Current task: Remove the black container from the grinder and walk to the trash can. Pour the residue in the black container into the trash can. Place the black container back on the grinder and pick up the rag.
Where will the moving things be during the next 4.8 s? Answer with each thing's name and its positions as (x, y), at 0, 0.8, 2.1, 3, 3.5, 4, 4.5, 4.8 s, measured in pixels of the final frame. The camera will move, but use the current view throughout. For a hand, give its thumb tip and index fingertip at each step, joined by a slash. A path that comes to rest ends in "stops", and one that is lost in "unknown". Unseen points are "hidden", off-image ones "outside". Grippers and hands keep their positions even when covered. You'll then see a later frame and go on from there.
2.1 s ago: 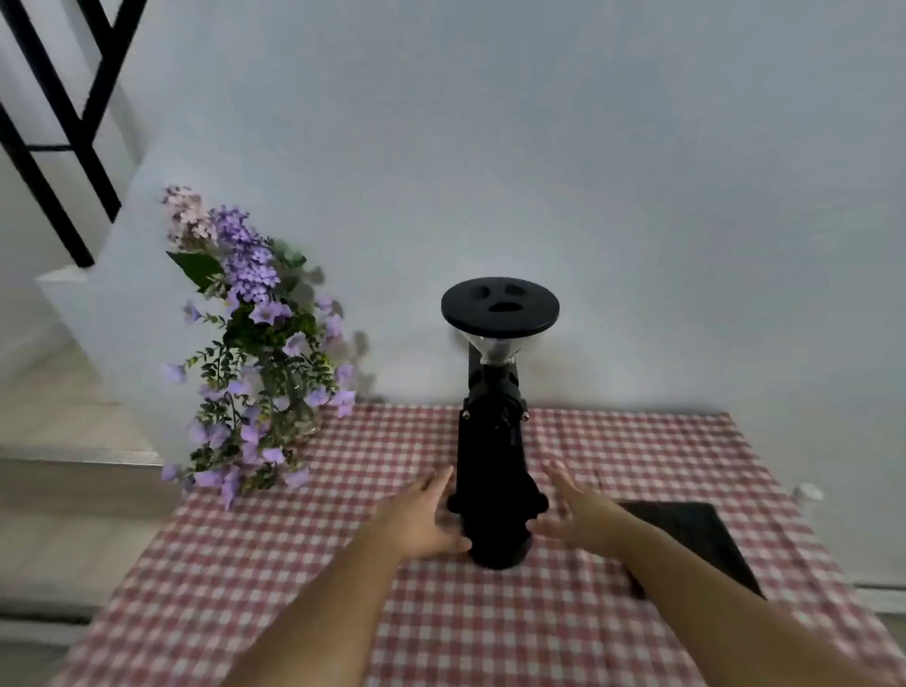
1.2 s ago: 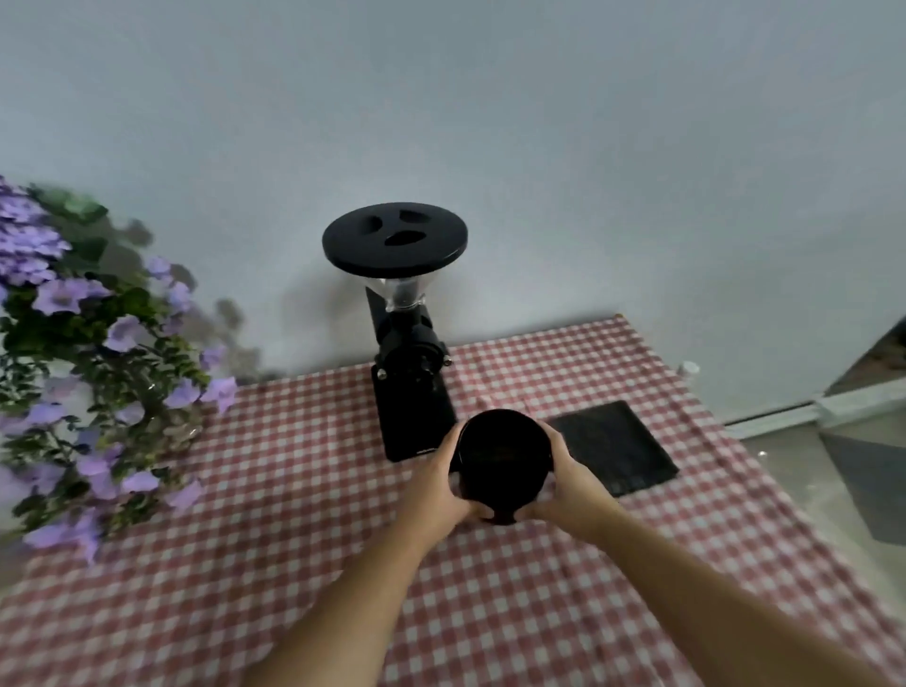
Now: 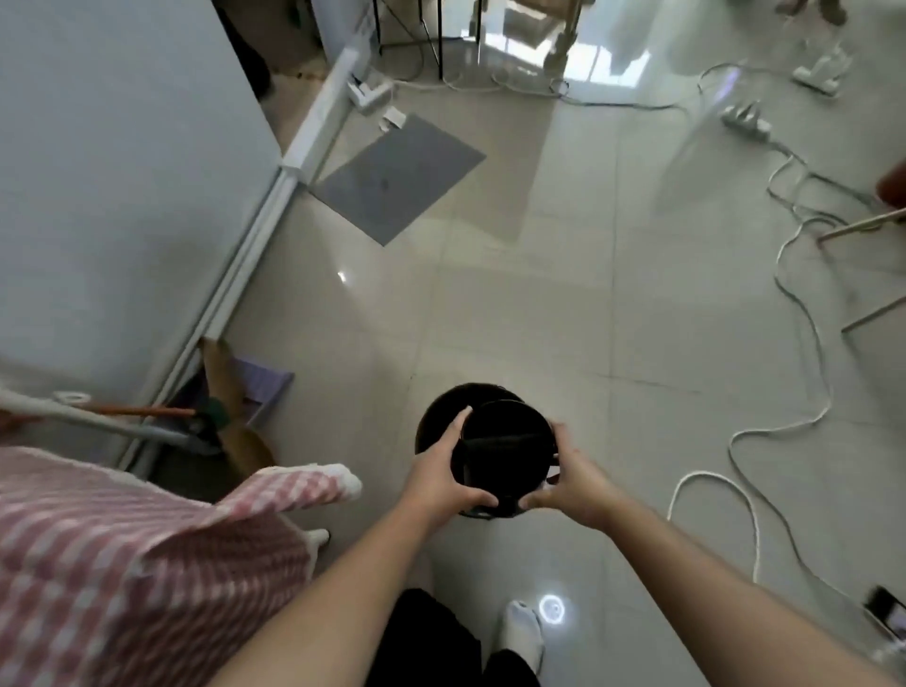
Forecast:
black round container: (503, 456) (496, 460) (497, 452) (303, 381) outside outside outside outside
left hand: (495, 507)/(469, 409) (484, 417)/(483, 455) (481, 412)/(460, 411) (303, 513)/(189, 347) unknown
right hand: (521, 506)/(534, 424) (515, 419)/(508, 452) (514, 408)/(514, 416) (369, 474)/(314, 291) unknown

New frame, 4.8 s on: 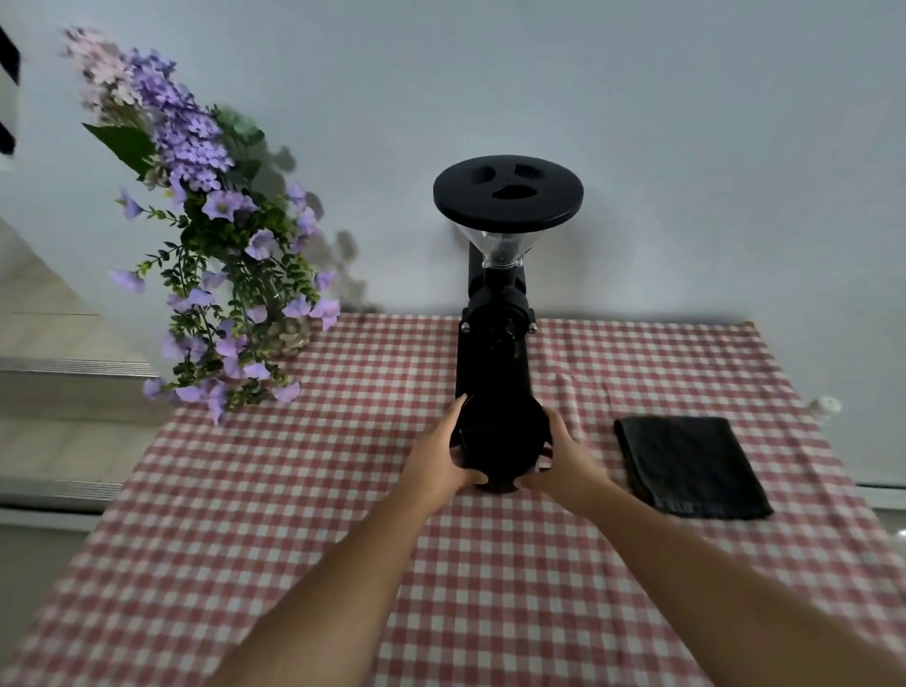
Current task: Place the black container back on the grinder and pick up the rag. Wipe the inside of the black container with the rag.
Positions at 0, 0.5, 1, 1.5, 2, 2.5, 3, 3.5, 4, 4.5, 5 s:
black round container: (501, 441) (474, 436) (474, 436) (474, 436) (474, 436) (498, 454) (501, 470) (503, 470) (498, 469) (466, 502) (462, 507)
dark grey rag: (691, 466) (691, 466) (691, 464) (695, 447) (630, 436) (520, 429) (505, 447) (517, 460) (530, 487) (516, 535) (534, 568)
left hand: (488, 470)/(470, 388) (611, 469)/(616, 391) (680, 488)/(653, 430) (666, 456)/(663, 410) (558, 423)/(571, 396) (474, 429)/(465, 403) (508, 488)/(481, 410) (520, 515)/(504, 403) (521, 516)/(497, 406) (487, 562)/(471, 444) (483, 568)/(472, 451)
right hand: (515, 477)/(536, 400) (639, 468)/(660, 411) (725, 476)/(742, 439) (719, 440)/(704, 418) (623, 427)/(614, 396) (537, 459)/(512, 416) (515, 459)/(486, 434) (520, 471)/(486, 446) (547, 486)/(503, 473) (523, 537)/(491, 524) (507, 527)/(500, 536)

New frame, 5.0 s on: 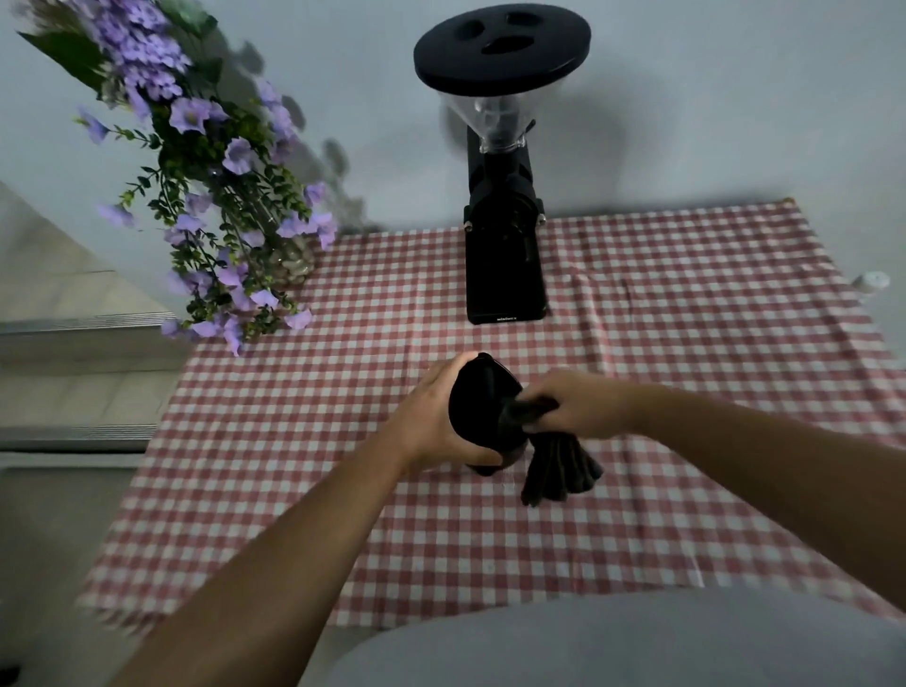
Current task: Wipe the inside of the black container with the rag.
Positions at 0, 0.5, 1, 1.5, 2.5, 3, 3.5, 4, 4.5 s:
dark grey rag: (552, 456) (525, 409) (484, 373) (487, 385) (513, 374) (517, 381) (518, 361) (484, 362) (525, 366)
left hand: (502, 459)/(485, 354) (504, 460)/(479, 351) (507, 454)/(465, 356) (510, 450)/(473, 359) (509, 446)/(468, 352) (506, 444)/(466, 352) (506, 444)/(465, 348) (510, 447)/(465, 355) (508, 448)/(469, 359)
right hand: (524, 421)/(518, 430) (512, 396)/(492, 376) (497, 389)/(472, 377) (494, 429)/(472, 419) (515, 394)/(498, 380) (536, 396)/(503, 394) (516, 364)/(493, 347) (486, 382)/(459, 368) (516, 360)/(491, 355)

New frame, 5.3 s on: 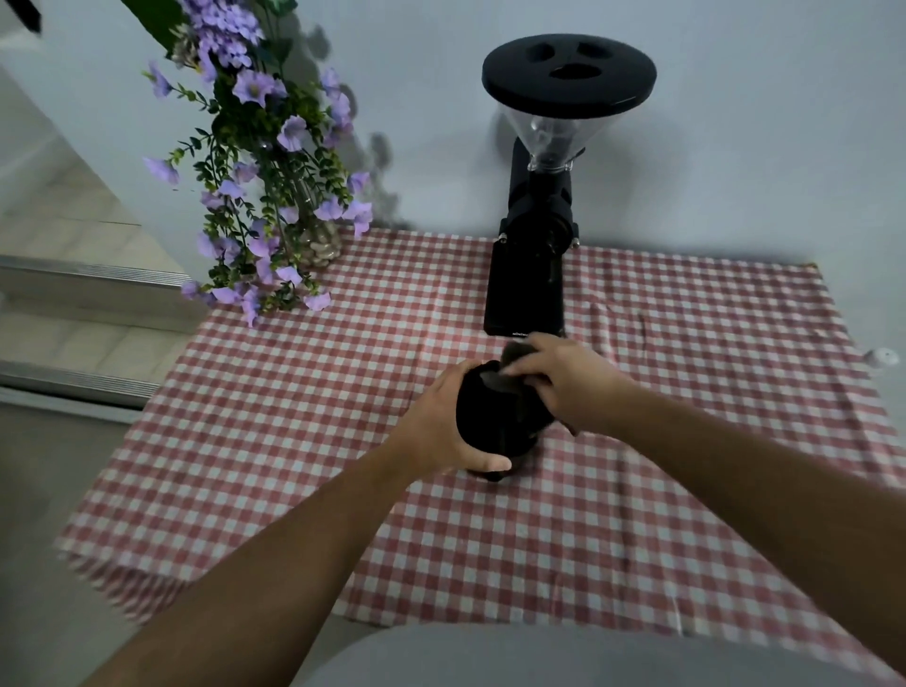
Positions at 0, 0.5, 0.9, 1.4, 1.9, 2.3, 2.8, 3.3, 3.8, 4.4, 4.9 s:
black round container: (491, 418) (490, 419) (496, 414) (519, 424) (521, 430) (517, 430) (514, 429) stops
dark grey rag: (521, 374) (529, 408) (570, 441) (573, 437) (585, 465) (579, 458) (567, 434) (557, 473) (567, 440) (556, 460) (561, 464)
left hand: (511, 464)/(488, 369) (511, 463)/(489, 368) (516, 458)/(490, 363) (515, 474)/(523, 364) (513, 481)/(539, 367) (504, 482)/(536, 362) (498, 475)/(545, 363) (485, 458)/(543, 358) (528, 469)/(535, 362) (515, 472)/(541, 372) (559, 454)/(495, 353)
right hand: (524, 376)/(494, 372) (531, 403)/(503, 394) (578, 428)/(552, 413) (559, 396)/(546, 394) (571, 414)/(562, 400) (576, 412)/(566, 407) (577, 407)/(560, 391) (567, 451)/(548, 442) (582, 413)/(561, 393) (571, 446)/(548, 416) (577, 447)/(557, 419)

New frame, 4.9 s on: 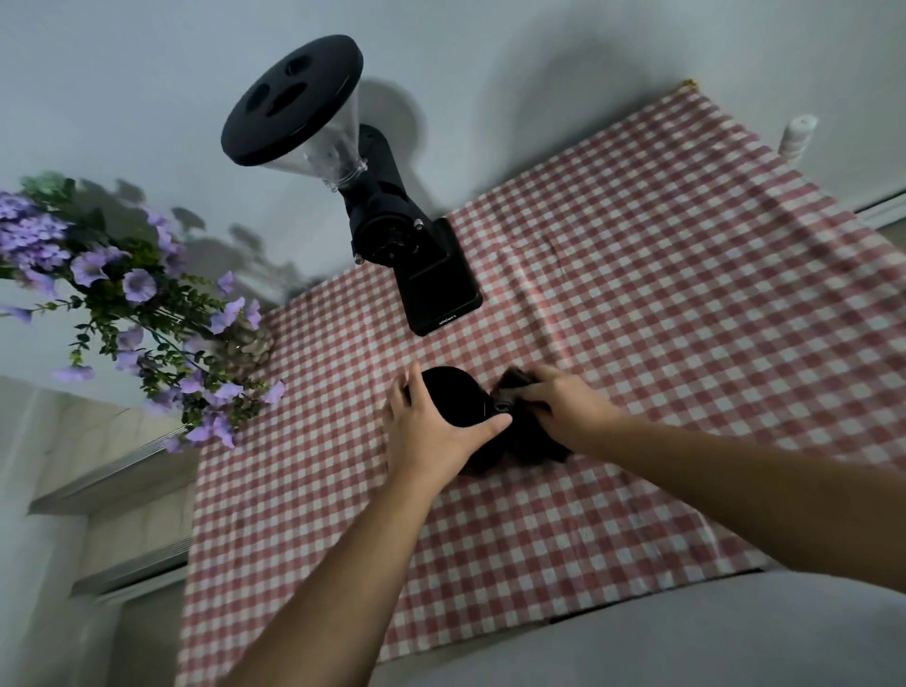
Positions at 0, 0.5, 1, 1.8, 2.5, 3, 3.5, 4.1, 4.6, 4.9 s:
dark grey rag: (524, 421) (507, 364) (509, 389) (513, 401) (516, 393) (532, 434) (486, 399) (477, 390) (481, 384) (480, 379)
left hand: (505, 417)/(412, 360) (502, 440)/(423, 371) (487, 459)/(454, 356) (480, 466)/(445, 355) (505, 450)/(453, 359) (502, 451)/(446, 355) (500, 450)/(442, 354) (502, 446)/(438, 357) stops
right hand: (528, 398)/(501, 382) (508, 347)/(479, 332) (514, 380)/(487, 366) (520, 386)/(489, 375) (513, 375)/(492, 368) (524, 421)/(510, 399) (481, 416)/(457, 377) (459, 397)/(447, 389) (458, 387)/(454, 382) (470, 396)/(458, 379)

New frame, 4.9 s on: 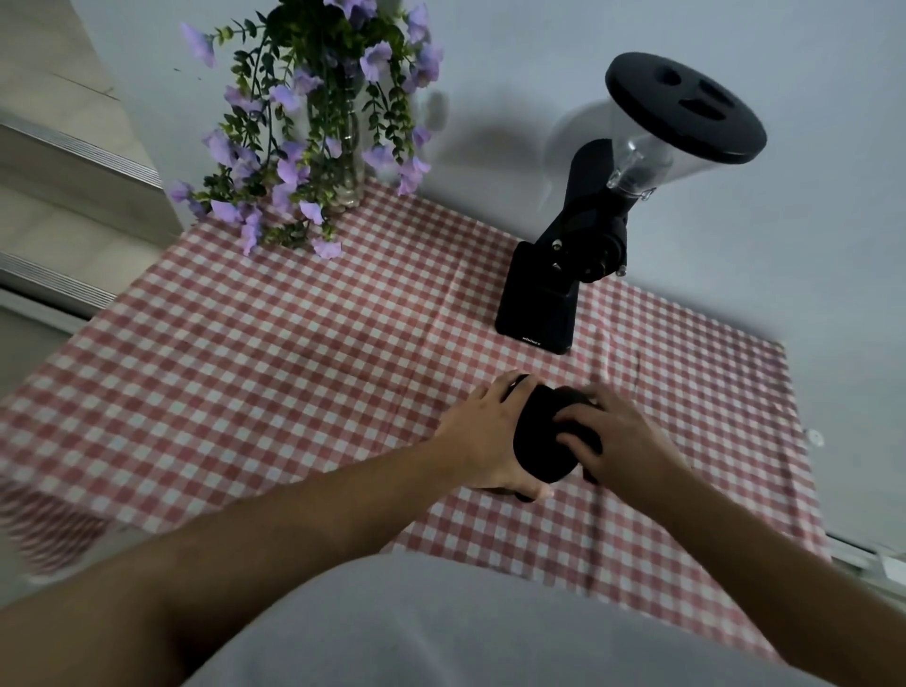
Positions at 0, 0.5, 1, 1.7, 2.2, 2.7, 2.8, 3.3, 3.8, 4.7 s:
dark grey rag: (578, 426) (572, 425) (565, 408) (553, 382) (555, 401) (589, 420) (565, 390) (572, 408) (574, 396) (564, 492)
right hand: (560, 432)/(553, 409) (552, 431)/(542, 401) (553, 429)/(548, 401) (568, 419)/(544, 408) (555, 425)/(542, 413) (562, 403)/(553, 396) (550, 370)/(542, 354) (579, 424)/(543, 410) (561, 447)/(551, 431) (578, 453)/(574, 428)

